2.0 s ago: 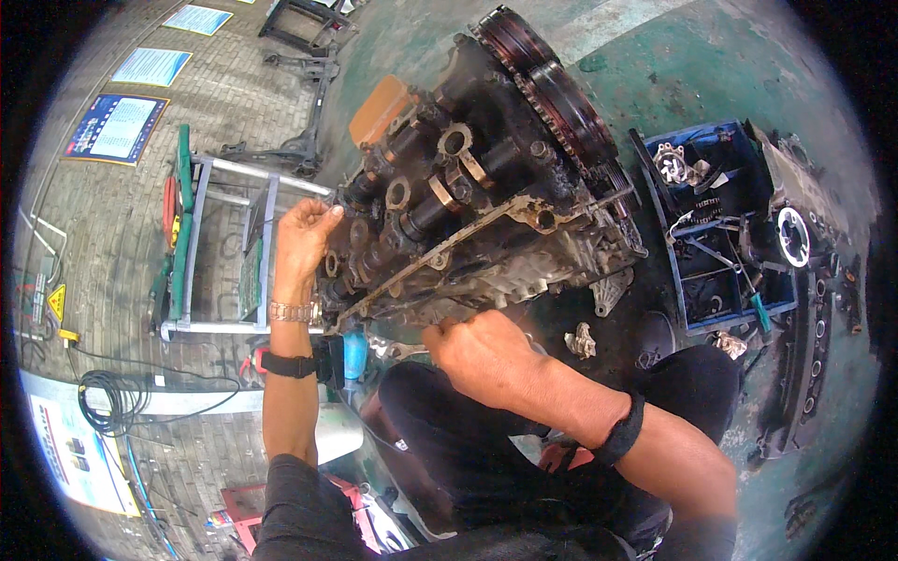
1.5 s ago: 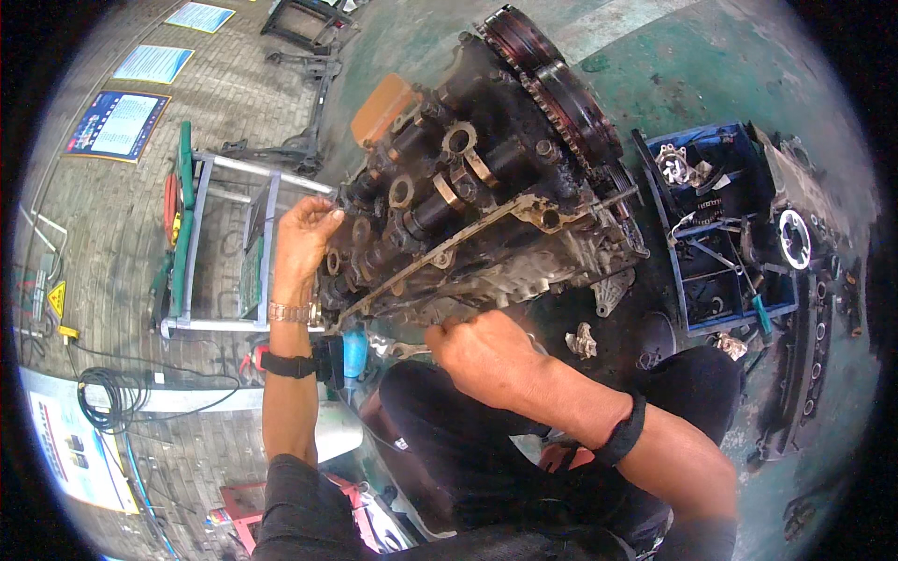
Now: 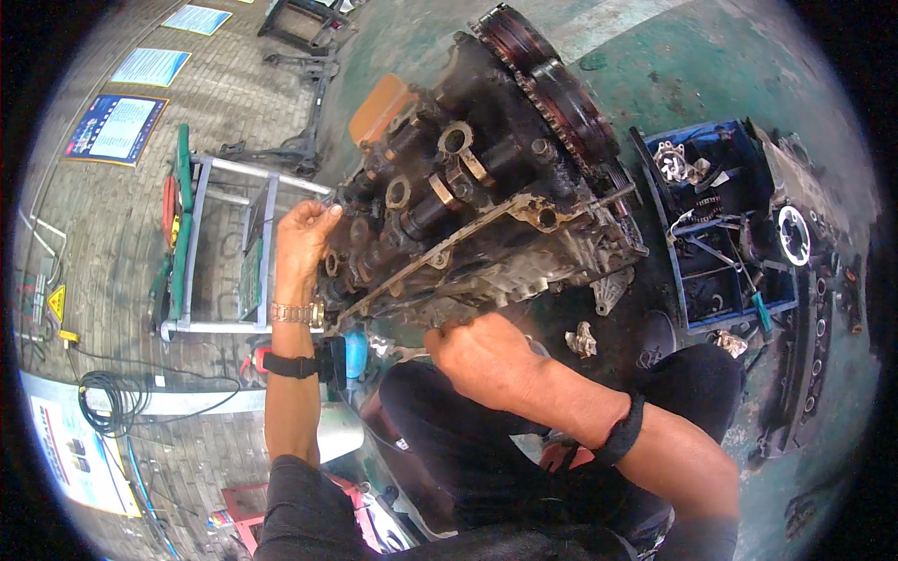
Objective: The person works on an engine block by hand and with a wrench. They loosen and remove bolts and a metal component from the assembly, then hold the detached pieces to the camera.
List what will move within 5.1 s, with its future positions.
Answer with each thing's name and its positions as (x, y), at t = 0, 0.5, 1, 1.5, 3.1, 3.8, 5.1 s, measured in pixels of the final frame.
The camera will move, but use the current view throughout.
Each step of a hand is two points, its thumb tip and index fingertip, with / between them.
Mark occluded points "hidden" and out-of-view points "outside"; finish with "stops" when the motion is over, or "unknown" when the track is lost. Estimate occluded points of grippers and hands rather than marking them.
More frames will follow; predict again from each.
left hand: (339, 211)/(329, 216) (339, 207)/(333, 208) (341, 210)/(333, 208) (347, 214)/(337, 209) (344, 218)/(337, 213) (343, 219)/(337, 212) (341, 215)/(332, 198)

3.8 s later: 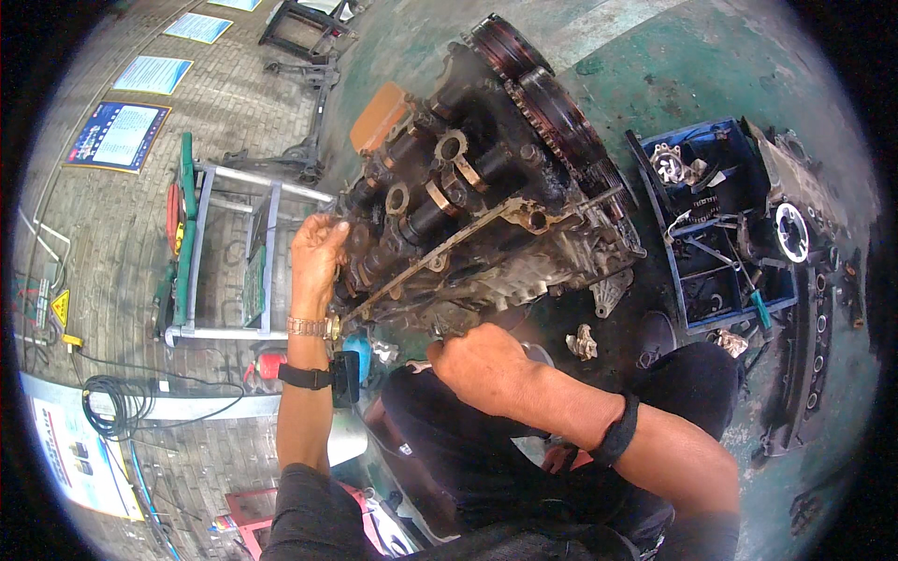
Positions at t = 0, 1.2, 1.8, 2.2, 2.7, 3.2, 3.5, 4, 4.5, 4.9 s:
left hand: (345, 225)/(339, 218) (343, 221)/(333, 205) (341, 216)/(335, 211) (337, 213)/(332, 210) (336, 209)/(330, 209) (338, 209)/(332, 214) (340, 211)/(334, 209) (338, 211)/(332, 212) stops

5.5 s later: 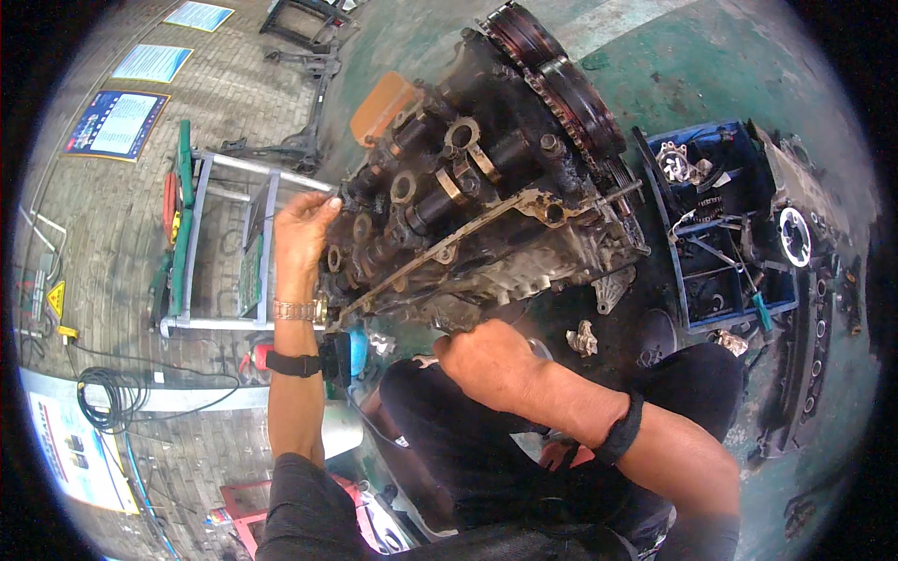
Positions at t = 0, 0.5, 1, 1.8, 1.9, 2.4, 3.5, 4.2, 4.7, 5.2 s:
open-end steel wrench: (428, 360) (429, 362) (429, 361) (434, 360) (435, 359) (441, 357) (448, 350) (446, 353) (441, 359) (430, 355)
bunch of dark steel bolts: hidden hidden hidden (308, 234) (307, 232) (326, 220) hidden hidden (299, 200) hidden
left hand: (333, 195)/(330, 198) (326, 190)/(322, 202) (307, 182)/(308, 199) (292, 206)/(299, 210) (292, 204)/(300, 210) (317, 202)/(323, 198) (348, 187)/(345, 199) (322, 198)/(324, 198) (291, 180)/(290, 169) (365, 147)/(370, 141)

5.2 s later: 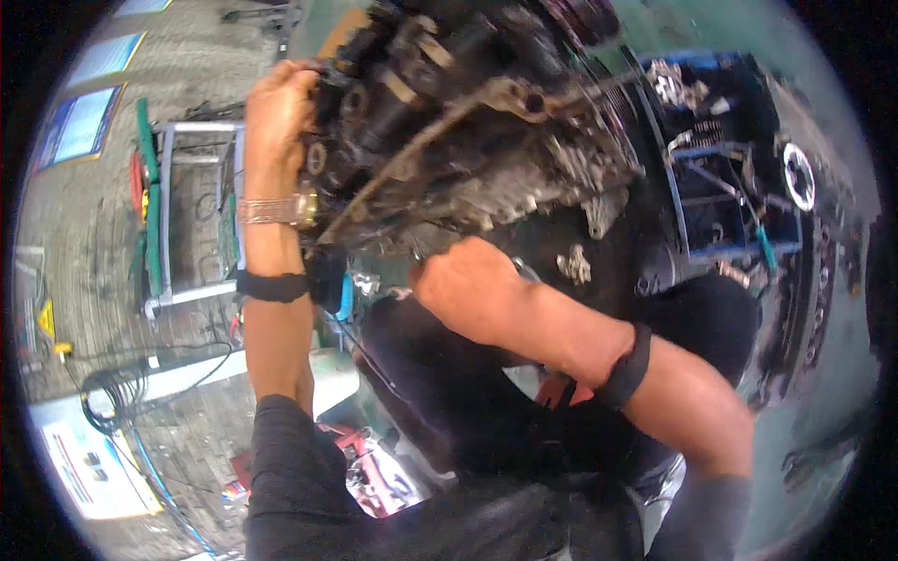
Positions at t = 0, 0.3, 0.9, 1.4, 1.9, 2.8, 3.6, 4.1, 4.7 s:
left hand: (314, 74)/(319, 67) (307, 69)/(298, 65) (293, 77)/(286, 75) (295, 72)/(291, 79) (293, 73)/(289, 72) (294, 74)/(290, 67) stops
right hand: (446, 298)/(444, 294) (436, 304)/(433, 300) (425, 300)/(418, 295) (424, 302)/(416, 296) (425, 305)/(417, 297) (424, 306)/(416, 296) (427, 304)/(419, 297) (432, 307)/(419, 297) (425, 304)/(419, 297)

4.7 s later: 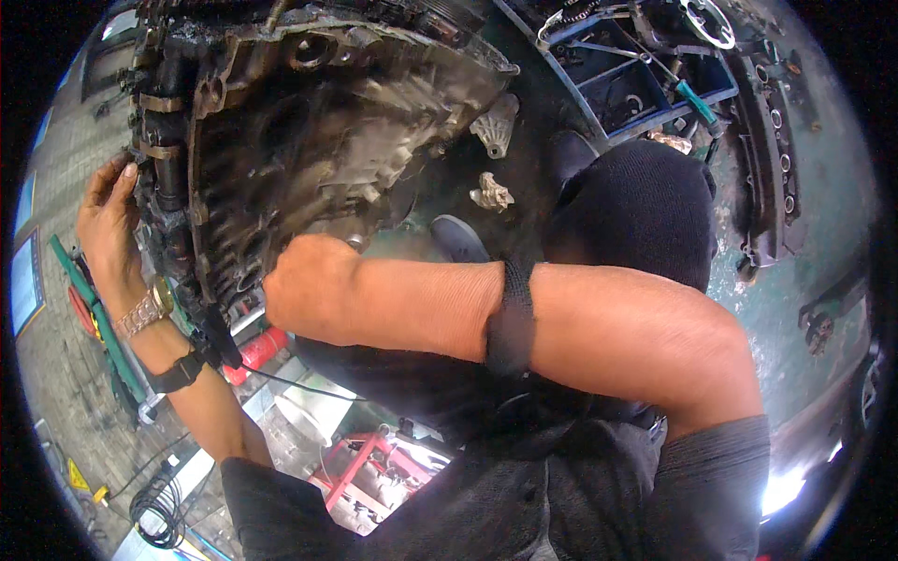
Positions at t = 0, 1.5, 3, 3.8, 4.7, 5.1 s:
open-end steel wrench: hidden hidden (303, 310) (327, 298) (229, 244) (231, 233)
bunch of dark steel bolts: hidden (105, 232) (130, 227) (113, 314) (195, 291) (195, 287)
left hand: (128, 163)/(124, 159) (95, 223)/(100, 214) (112, 219)/(102, 196) (102, 306)/(79, 279) (172, 296)/(150, 274) (155, 328)/(150, 274)
right hand: (317, 314)/(312, 309) (340, 305)/(331, 300) (344, 300)/(339, 295) (358, 287)/(348, 280) (228, 302)/(236, 283) (227, 289)/(241, 276)

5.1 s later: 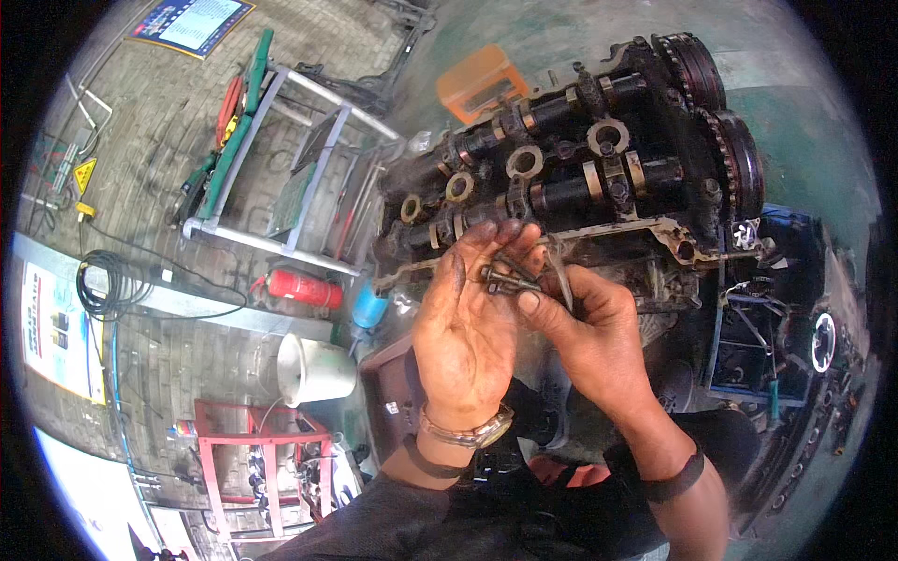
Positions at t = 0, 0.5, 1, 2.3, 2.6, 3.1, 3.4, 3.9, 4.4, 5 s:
open-end steel wrench: (563, 278) (564, 280) (582, 269) (597, 268) (596, 267) (598, 267) (597, 267) (596, 268) (589, 272) (593, 275)
bunch of dark steel bolts: (508, 276) (511, 277) (518, 279) (525, 277) (526, 278) (528, 277) (527, 276) (528, 274) (526, 280) (527, 285)
left hand: (443, 258)/(488, 225) (463, 270)/(482, 226) (481, 281)/(484, 246) (479, 285)/(490, 252) (488, 288)/(490, 254) (489, 290)/(486, 258) (485, 285)/(486, 257) (488, 283)/(491, 256) (497, 283)/(500, 253) (492, 281)/(500, 256)
right hand: (522, 302)/(530, 301) (525, 300)/(542, 313) (527, 293)/(538, 286) (533, 292)/(544, 271) (533, 293)/(545, 271) (536, 290)/(548, 270) (539, 287)/(548, 271) (542, 287)/(550, 277) (539, 288)/(546, 278) (537, 288)/(543, 276)

